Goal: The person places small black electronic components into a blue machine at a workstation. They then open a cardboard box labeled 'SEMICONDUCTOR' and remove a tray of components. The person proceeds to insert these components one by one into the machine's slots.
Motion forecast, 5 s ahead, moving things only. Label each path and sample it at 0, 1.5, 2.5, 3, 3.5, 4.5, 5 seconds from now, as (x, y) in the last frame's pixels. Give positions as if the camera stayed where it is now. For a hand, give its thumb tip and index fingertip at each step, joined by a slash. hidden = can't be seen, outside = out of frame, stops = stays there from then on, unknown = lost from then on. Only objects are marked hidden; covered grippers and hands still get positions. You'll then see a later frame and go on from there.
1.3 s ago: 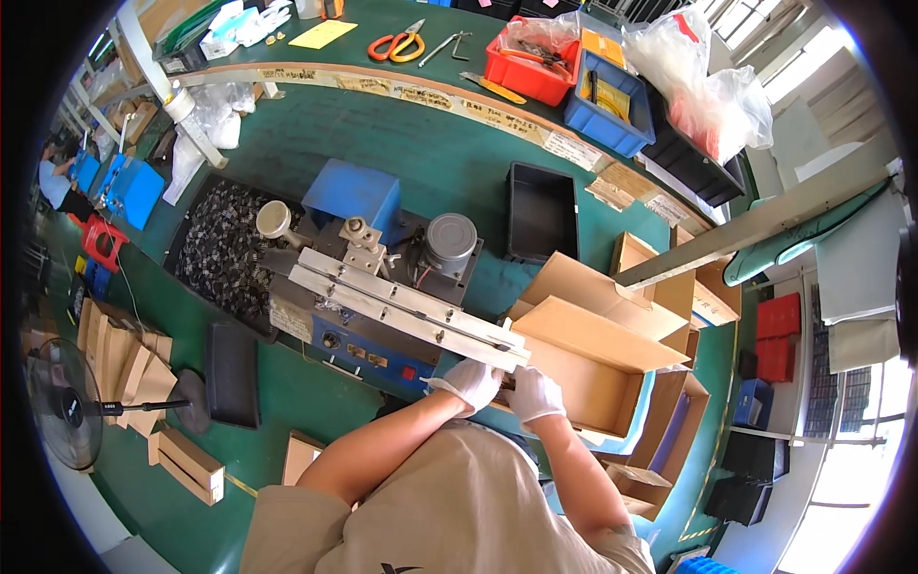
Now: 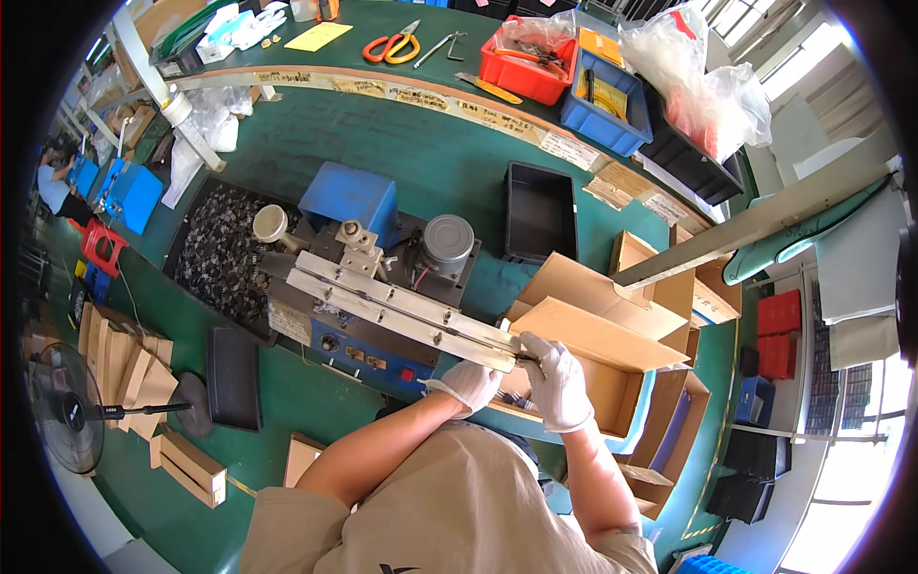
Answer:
small black electronic components: (524, 402) (524, 402) (526, 398) (554, 370) (533, 358) hidden hidden
small black electronic components: (509, 397) (509, 397) (509, 397) (509, 397) (509, 397) (525, 386) (540, 369)
right hand: (528, 364)/(525, 337) (536, 364)/(528, 356) (530, 394)/(532, 396) (547, 373)/(550, 365) (539, 364)/(536, 334) (522, 382)/(526, 386) (537, 377)/(547, 374)

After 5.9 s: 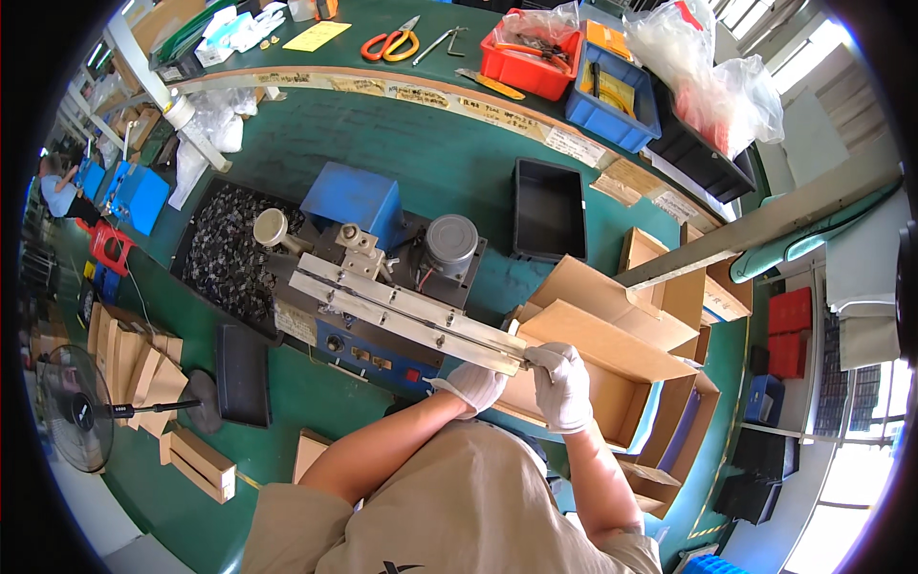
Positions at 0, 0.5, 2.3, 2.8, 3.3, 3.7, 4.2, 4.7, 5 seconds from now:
empty cardboard box: (600, 376) (576, 376) (685, 308) stops
yellow utility knife: (492, 83) (492, 83) (492, 83) (492, 83) (509, 97) (524, 109) (593, 332) (608, 439) (618, 439)
left hand: (504, 374)/(505, 363) (503, 370)/(507, 355) (721, 547)/(716, 532) (729, 569)/(723, 556) (482, 512)/(454, 514) (505, 415)/(488, 415) (510, 390)/(506, 354) (503, 363)/(497, 344) (503, 377)/(497, 357)
right hand: (537, 365)/(531, 355) (609, 378)/(610, 372) (662, 337)/(653, 348) (640, 331)/(635, 330) (506, 115)/(501, 110) (532, 120)/(525, 103) (635, 396)/(635, 394) (604, 426)/(592, 422) (614, 427)/(599, 423)

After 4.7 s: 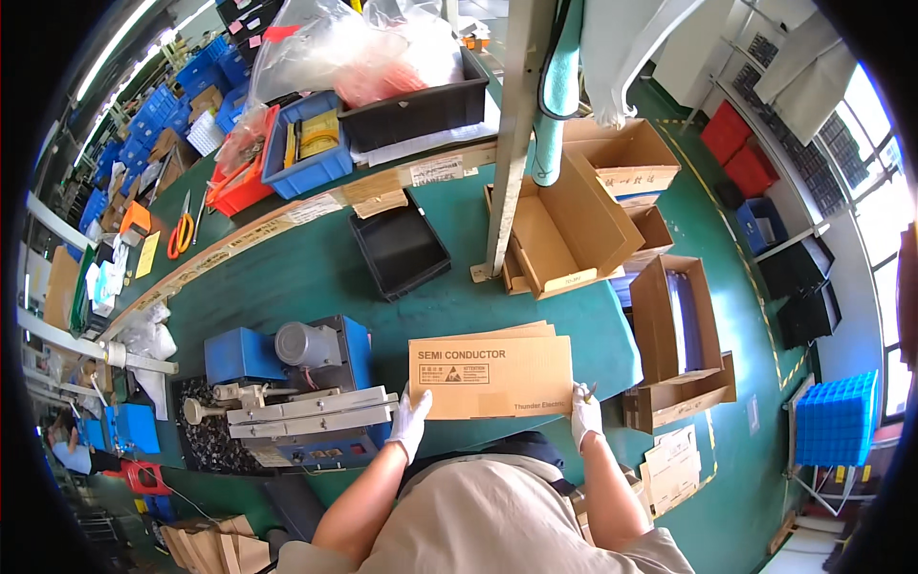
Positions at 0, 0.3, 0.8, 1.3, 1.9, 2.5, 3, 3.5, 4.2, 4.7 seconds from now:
yellow utility knife: (590, 392) (597, 387) (610, 365) (525, 355) (505, 366) (496, 378) (515, 383) (552, 382) (587, 391) (622, 369)
left hand: (430, 395)/(423, 380) (435, 407)/(428, 391) (437, 386)/(409, 364) (440, 371)/(417, 357) (441, 373)/(419, 359) (442, 373)/(417, 359) (440, 375)/(418, 359) (445, 391)/(419, 368) (438, 421)/(421, 407) (442, 408)/(426, 385)
right hand: (578, 383)/(568, 384) (587, 378)/(574, 382) (599, 355)/(587, 367) (535, 362)/(539, 341) (513, 376)/(512, 355) (531, 378)/(518, 370) (562, 380)/(536, 374) (561, 381)/(566, 375) (583, 395)/(585, 391) (610, 359)/(591, 355)

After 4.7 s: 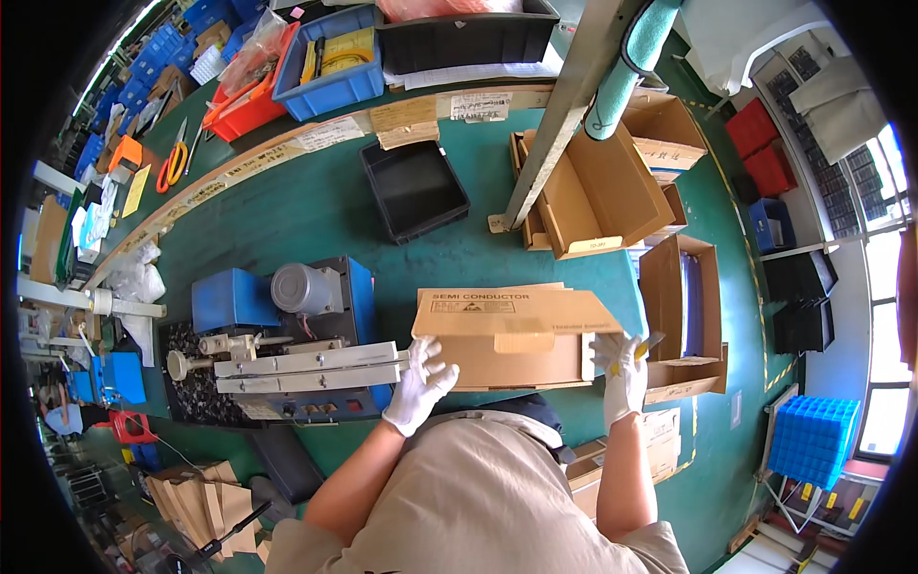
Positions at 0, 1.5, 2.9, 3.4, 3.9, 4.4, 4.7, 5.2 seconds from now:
full SEMI CONDUCTOR cardboard box: (514, 347) (501, 331) (499, 358) (487, 335) (489, 334) (473, 342) stops
yellow utility knife: (643, 347) (598, 307) hidden (515, 275) (524, 255) (287, 159) (256, 133) (263, 130)
left hand: (451, 366)/(434, 339) (434, 322)/(428, 309) (411, 334)/(425, 332) (434, 382)/(422, 353) (440, 363)/(430, 333) (429, 369)/(429, 347) (438, 370)/(437, 348) (450, 400)/(430, 348)
right hand: (631, 335)/(610, 327) (587, 306)/(576, 315) (588, 338)/(581, 345) (521, 281)/(520, 261) (519, 260)/(522, 252) (302, 147)/(285, 130) (273, 135)/(269, 129) (297, 203)/(275, 188)

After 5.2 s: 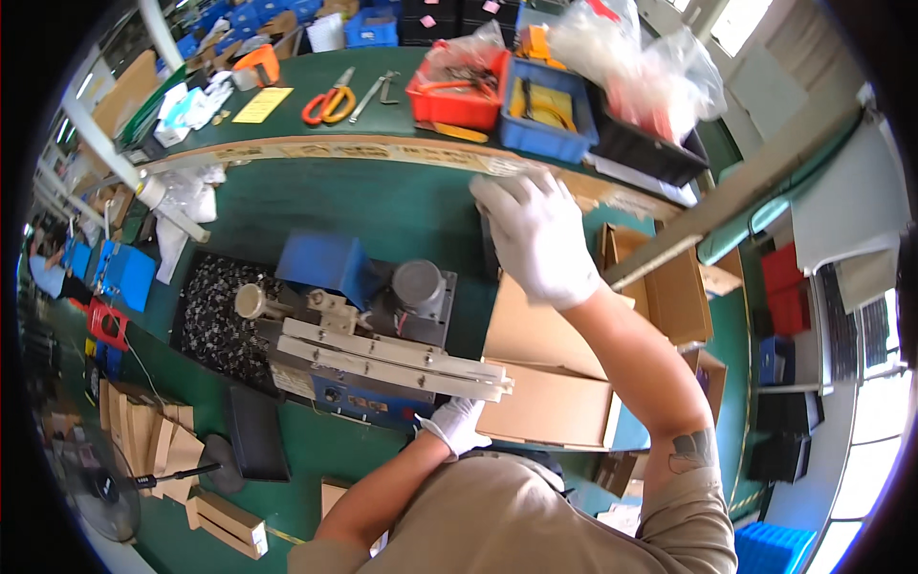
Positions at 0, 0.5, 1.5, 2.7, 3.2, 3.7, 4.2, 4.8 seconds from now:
left hand: (492, 435)/(492, 383) (483, 418)/(473, 386) (469, 424)/(460, 386) (472, 409)/(468, 383) (484, 390)/(483, 354) (504, 365)/(492, 331) (476, 371)/(476, 347) (467, 386)/(465, 364)
right hand: (499, 216)/(487, 193) (551, 425)/(566, 373) (600, 430)/(600, 407) (661, 380)/(638, 371) (653, 334)/(651, 333) (634, 325)/(659, 314) (564, 348)/(579, 334) (499, 352)/(498, 349)

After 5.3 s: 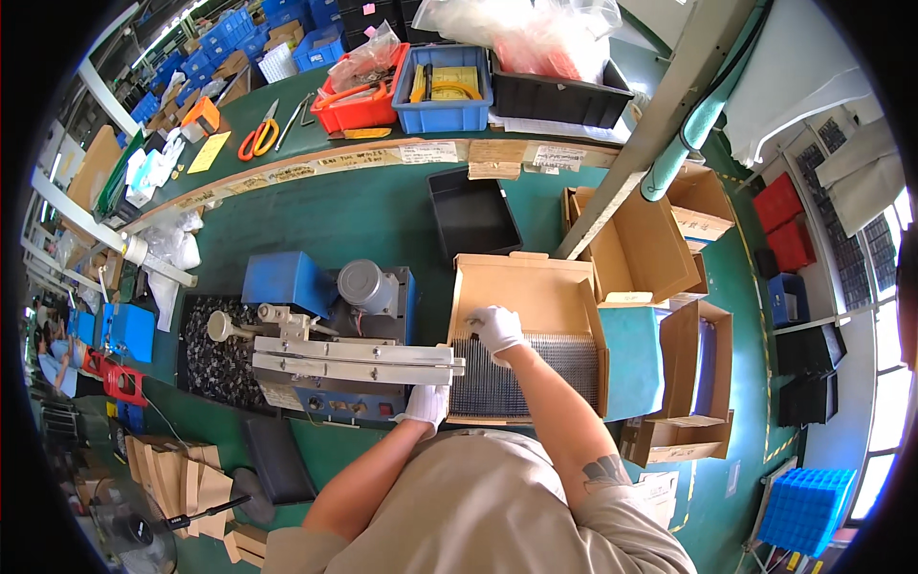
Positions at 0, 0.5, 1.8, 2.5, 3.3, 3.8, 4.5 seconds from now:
row of black electronic components: (473, 330) (510, 342) (449, 361) hidden hidden hidden hidden
row of black electronic components: hidden hidden hidden hidden (489, 337) (488, 362) (460, 362)
left hand: (448, 374)/(441, 355) (447, 374)/(444, 352) (464, 388)/(465, 362) (458, 389)/(461, 361) stops
right hand: (474, 323)/(470, 320) (509, 330)/(501, 327) (477, 370)/(451, 355) (500, 320)/(499, 311) (491, 325)/(493, 329) (490, 356)/(484, 353) (482, 372)/(464, 358)

